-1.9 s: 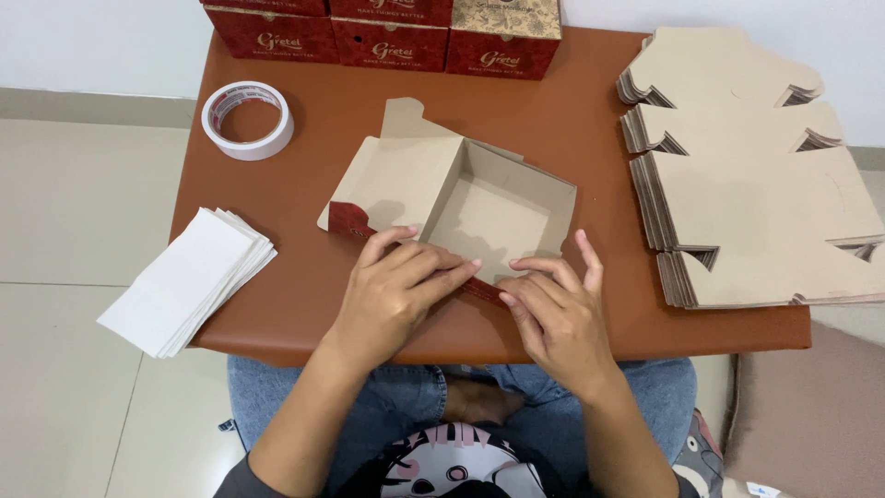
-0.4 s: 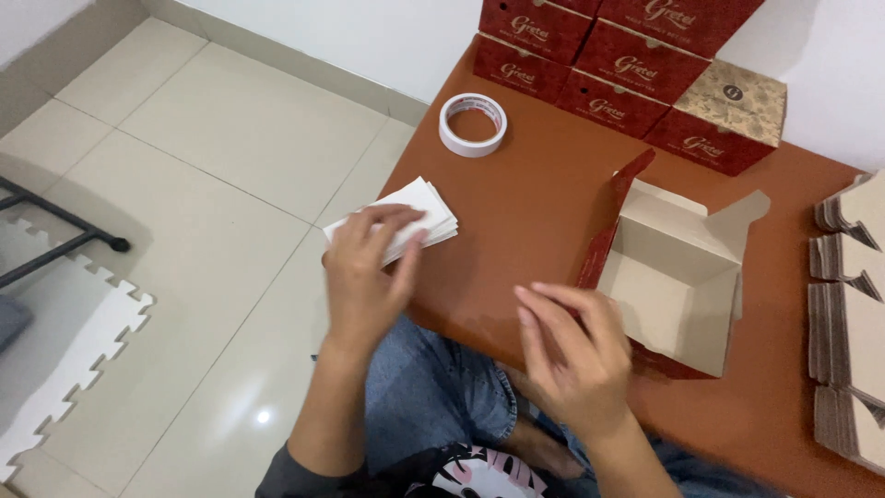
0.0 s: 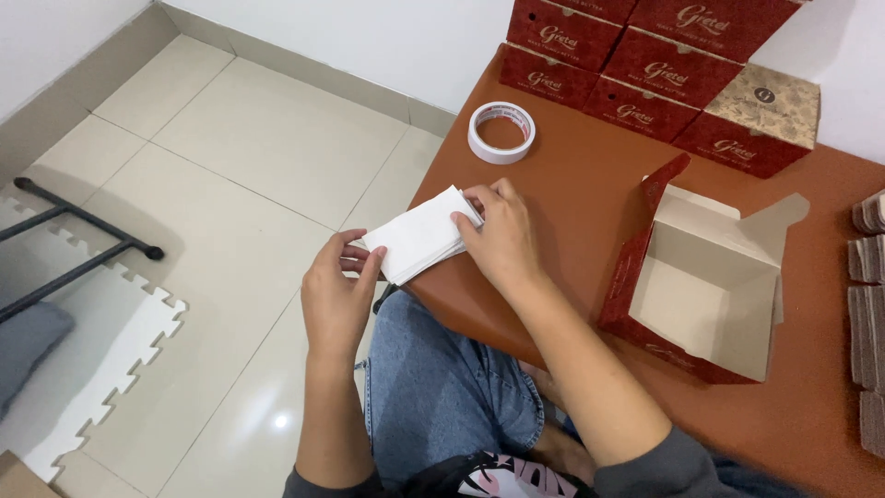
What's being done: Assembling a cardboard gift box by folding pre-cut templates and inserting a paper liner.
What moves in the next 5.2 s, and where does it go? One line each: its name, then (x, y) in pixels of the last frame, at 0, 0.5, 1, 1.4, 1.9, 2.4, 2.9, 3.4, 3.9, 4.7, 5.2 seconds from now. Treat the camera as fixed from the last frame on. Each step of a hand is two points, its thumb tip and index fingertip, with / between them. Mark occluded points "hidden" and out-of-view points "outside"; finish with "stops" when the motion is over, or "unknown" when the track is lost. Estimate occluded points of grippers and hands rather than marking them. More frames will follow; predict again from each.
red cardboard gift box with floral lid: (698, 293) (698, 293) (698, 293) (698, 293) (698, 293) (698, 293) (706, 288) (721, 305) (708, 317) (730, 315) (714, 316)
white paper liner sheet: (418, 235) (423, 232) (712, 278) (725, 306) (732, 312) (844, 318) stops
left hand: (381, 255)/(361, 236) (376, 241)/(366, 242) (602, 254)/(599, 239) (629, 256)/(650, 254) (624, 262)/(634, 267) (709, 175)/(663, 157) (714, 156)/(684, 154) (708, 283)/(729, 206) (646, 299)/(713, 248) (744, 263)/(716, 202) (641, 285)/(713, 249)
right hand: (458, 221)/(468, 200) (466, 209)/(470, 208) (737, 302)/(745, 299) (732, 325)/(727, 320) (727, 318)/(721, 320) (868, 243)/(835, 246) outside/(832, 214) (778, 324)/(856, 261) (769, 368)/(808, 304) (839, 334)/(857, 305) (807, 351)/(830, 307)

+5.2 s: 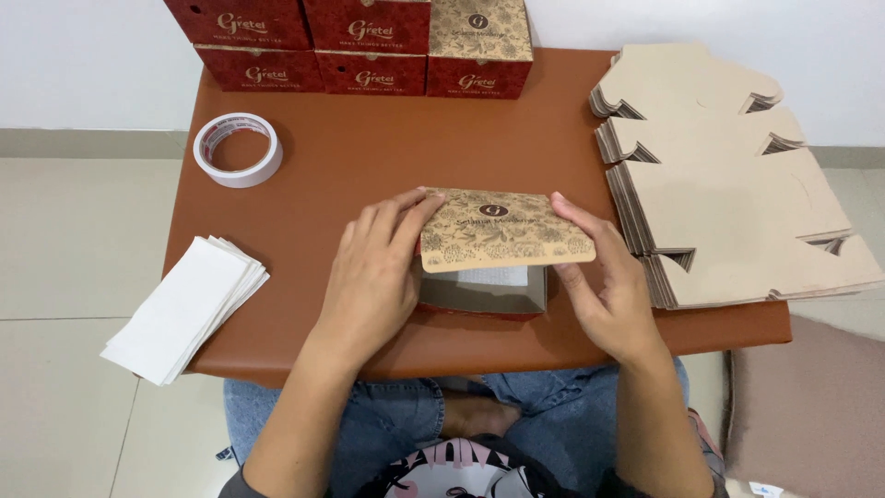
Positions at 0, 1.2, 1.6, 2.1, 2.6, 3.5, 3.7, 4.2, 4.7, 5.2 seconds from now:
red cardboard gift box with floral lid: (487, 252) (490, 266) (489, 269) (486, 269) (485, 268) (483, 273) (481, 271) (479, 270) (481, 262) (508, 172)
left hand: (404, 259)/(442, 197) (407, 294)/(439, 224) (425, 323)/(449, 244) (437, 326)/(456, 292) (451, 342)/(454, 306) (441, 340)/(446, 313) (438, 339)/(443, 312) (440, 340)/(444, 322) (455, 326)/(399, 256) (455, 234)/(428, 170)
right hand: (553, 255)/(555, 207) (558, 282)/(550, 214) (547, 317)/(532, 240) (531, 322)/(534, 283) (538, 321)/(533, 287) (533, 327)/(535, 294) (534, 332)/(548, 289) (547, 319)/(558, 303) (529, 325)/(552, 265) (550, 237)/(570, 172)

